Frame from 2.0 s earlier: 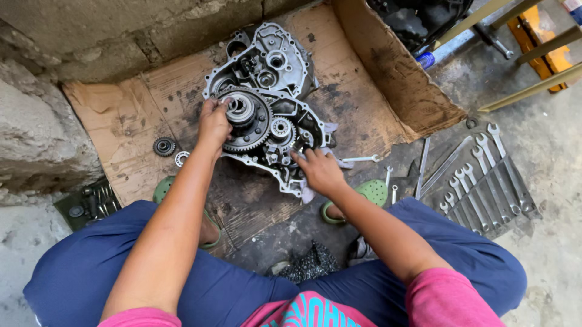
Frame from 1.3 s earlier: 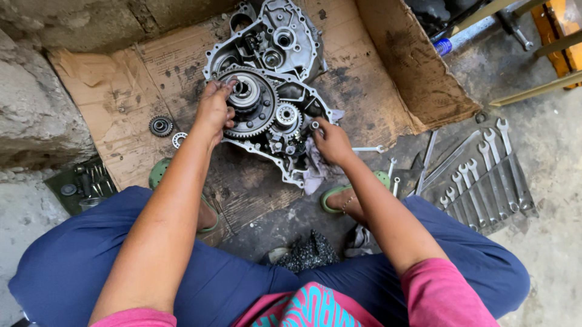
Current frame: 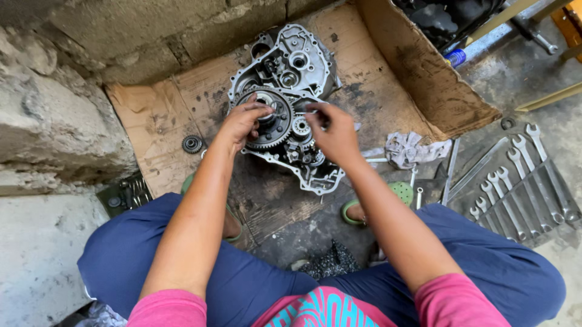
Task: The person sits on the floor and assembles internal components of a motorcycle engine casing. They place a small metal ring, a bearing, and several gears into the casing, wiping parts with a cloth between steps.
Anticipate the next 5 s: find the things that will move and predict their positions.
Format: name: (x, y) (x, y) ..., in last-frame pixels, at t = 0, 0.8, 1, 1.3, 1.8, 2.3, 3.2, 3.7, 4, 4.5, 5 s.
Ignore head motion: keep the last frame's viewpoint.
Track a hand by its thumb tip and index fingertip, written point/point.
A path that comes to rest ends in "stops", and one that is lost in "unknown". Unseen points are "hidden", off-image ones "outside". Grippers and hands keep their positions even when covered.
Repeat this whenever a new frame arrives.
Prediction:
silver metal washer ring: (265, 111) (256, 120) (273, 119) (285, 117) (290, 122) (308, 121) (330, 162) (342, 166) (342, 167) (347, 157) (345, 161)
dark thin metal ring: hidden (286, 115) (289, 112) (294, 121) (296, 123) (313, 120) (339, 158) (353, 156) (353, 157) (354, 153) (363, 155)
left hand: (269, 110)/(270, 112) (213, 80)/(267, 86) (235, 80)/(283, 85) (247, 81)/(288, 87) (259, 81)/(290, 90) (296, 102)/(308, 98) (315, 168)/(322, 157) (328, 176)/(334, 159) (329, 175)/(332, 159) (333, 169)/(336, 153) (330, 169)/(335, 153)
right hand: (309, 118)/(311, 111) (289, 116)/(291, 116) (295, 113)/(292, 114) (298, 121)/(297, 124) (300, 120)/(299, 123) (322, 122)/(320, 122) (344, 174)/(355, 143) (348, 173)/(363, 139) (349, 170)/(364, 138) (354, 167)/(360, 157) (383, 153)/(377, 153)

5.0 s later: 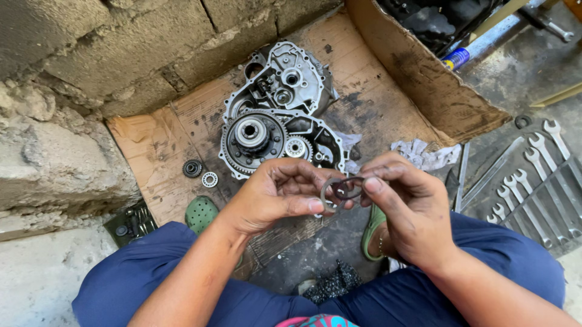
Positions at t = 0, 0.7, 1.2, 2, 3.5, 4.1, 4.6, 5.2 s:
silver metal washer ring: (332, 195) (338, 203) (338, 197) (330, 194) (334, 217) (331, 187) stops
dark thin metal ring: (350, 188) (342, 202) (345, 194) (334, 201) (337, 214) (334, 196) (334, 200) (338, 200)
left hand: (316, 206)/(321, 187) (319, 209)/(329, 191) (320, 204)/(331, 194) (329, 187)/(341, 181) (339, 212)/(351, 205) (325, 182)/(336, 173) (329, 189)/(328, 174) (327, 192)/(330, 174)
right hand: (370, 185)/(364, 185) (351, 195)/(349, 182) (359, 193)/(360, 187) (345, 207)/(350, 200) (345, 211)/(346, 197) (335, 209)/(339, 196) (337, 211)/(342, 198) (346, 211)/(351, 198)

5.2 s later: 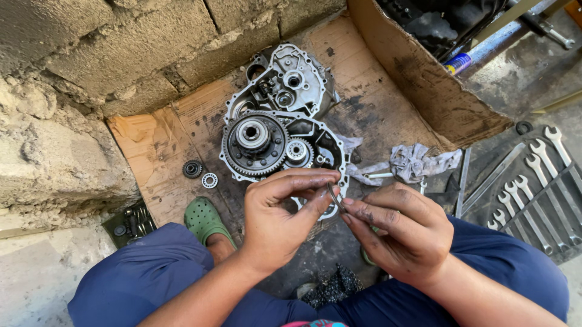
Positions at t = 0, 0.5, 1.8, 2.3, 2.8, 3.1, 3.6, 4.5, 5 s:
silver metal washer ring: (334, 194) (337, 183) (358, 227) (359, 219) (347, 204) (347, 210) (347, 206) (338, 191) (339, 208)
dark thin metal ring: (339, 203) (376, 182) (364, 224) (365, 219) (352, 203) (350, 208) (352, 203) (346, 206) (343, 208)
left hand: (328, 195)/(331, 177) (321, 192)/(323, 182) (337, 240)/(347, 223) (338, 235)/(346, 221) (337, 228)/(342, 211) (341, 234)/(342, 211) (339, 231)/(344, 215) (324, 211)/(327, 200) (325, 229)/(328, 215)
right hand: (347, 215)/(352, 202) (399, 192)/(400, 192) (371, 224)/(378, 212) (376, 210)/(377, 196) (358, 197)/(355, 181) (352, 200)/(350, 185) (357, 199)/(358, 185) (381, 201)/(397, 196) (343, 222)/(344, 214)

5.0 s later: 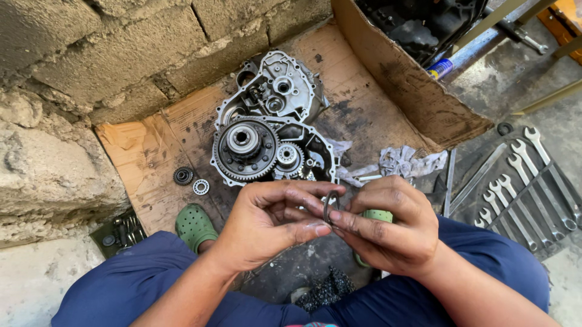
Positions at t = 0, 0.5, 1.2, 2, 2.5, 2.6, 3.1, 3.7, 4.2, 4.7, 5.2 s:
silver metal washer ring: (330, 208) (324, 213) (315, 193) (313, 216) (314, 216) (315, 216) (312, 215) (310, 206) (307, 206) (307, 205) (317, 202)
dark thin metal ring: (334, 207) (331, 211) (331, 192) (324, 214) (326, 214) (326, 214) (324, 213) (319, 206) (322, 215) (342, 194) (329, 199)
left hand: (317, 229)/(320, 215) (313, 232)/(309, 216) (312, 209)/(311, 189) (298, 229)/(303, 214) (303, 231)/(306, 218) (303, 232)/(308, 218) (299, 230)/(301, 215) (298, 227)/(298, 209) (295, 226)/(295, 210) (293, 224)/(292, 208) (307, 220)/(306, 204)
right hand: (334, 222)/(335, 213) (332, 229)/(327, 190) (327, 210)/(321, 172) (323, 228)/(328, 192) (327, 226)/(329, 193) (325, 226)/(327, 191) (325, 226)/(328, 191) (324, 220)/(326, 211) (335, 235)/(340, 223) (368, 194)/(363, 191) (336, 207)/(350, 204)

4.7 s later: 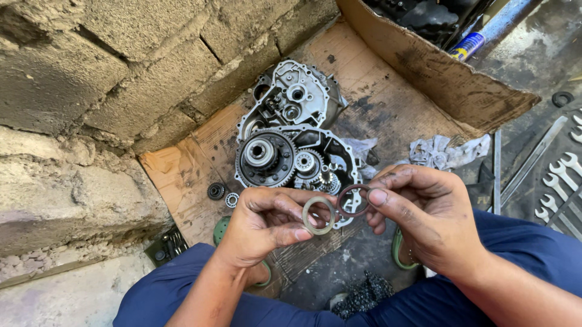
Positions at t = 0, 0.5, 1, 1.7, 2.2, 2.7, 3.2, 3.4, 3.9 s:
silver metal washer ring: (318, 215) (330, 210) (324, 209) (320, 166) (304, 178) (312, 181) (305, 180) (308, 181) (303, 182)
dark thin metal ring: (354, 201) (335, 208) (326, 209) (330, 165) (333, 165) (329, 170) hidden hidden hidden
left hand: (307, 235)/(303, 219) (322, 229)/(318, 213) (315, 228)/(313, 213) (314, 184)/(312, 171) (313, 177)/(314, 168) (320, 181)/(319, 169) (309, 182)/(309, 175) stops
right hand: (380, 198)/(375, 195) (345, 215)/(354, 213) (329, 228)/(327, 217) (346, 172)/(350, 166) (340, 164)/(338, 166) (334, 166)/(337, 169) (333, 166)/(334, 167) (337, 168)/(339, 170) (336, 182)/(340, 170)

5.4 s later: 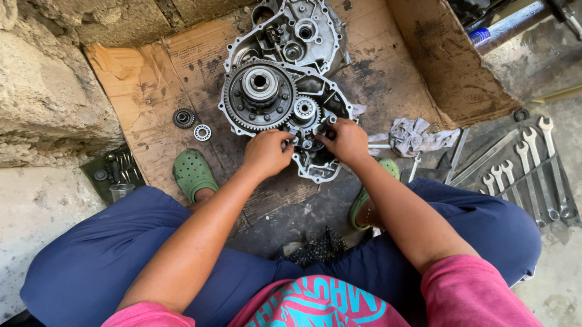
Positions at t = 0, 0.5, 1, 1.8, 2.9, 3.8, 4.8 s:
silver metal washer ring: (286, 144) (281, 142) (259, 126) hidden hidden hidden hidden
ball bearing: (202, 133) (202, 133) (202, 133) (200, 131) (258, 136) (354, 115) (270, 117)
left hand: (292, 148)/(292, 139) (287, 145)/(290, 138) (268, 130)/(269, 125) (214, 134)/(213, 117) (247, 120)/(261, 133) (332, 121)/(341, 109) (256, 136)/(253, 117)
right hand: (318, 138)/(333, 137) (329, 146)/(333, 134) (325, 148)/(326, 129) (339, 154)/(343, 140) (333, 122)/(331, 112) (379, 124)/(374, 108) (407, 100)/(420, 104)

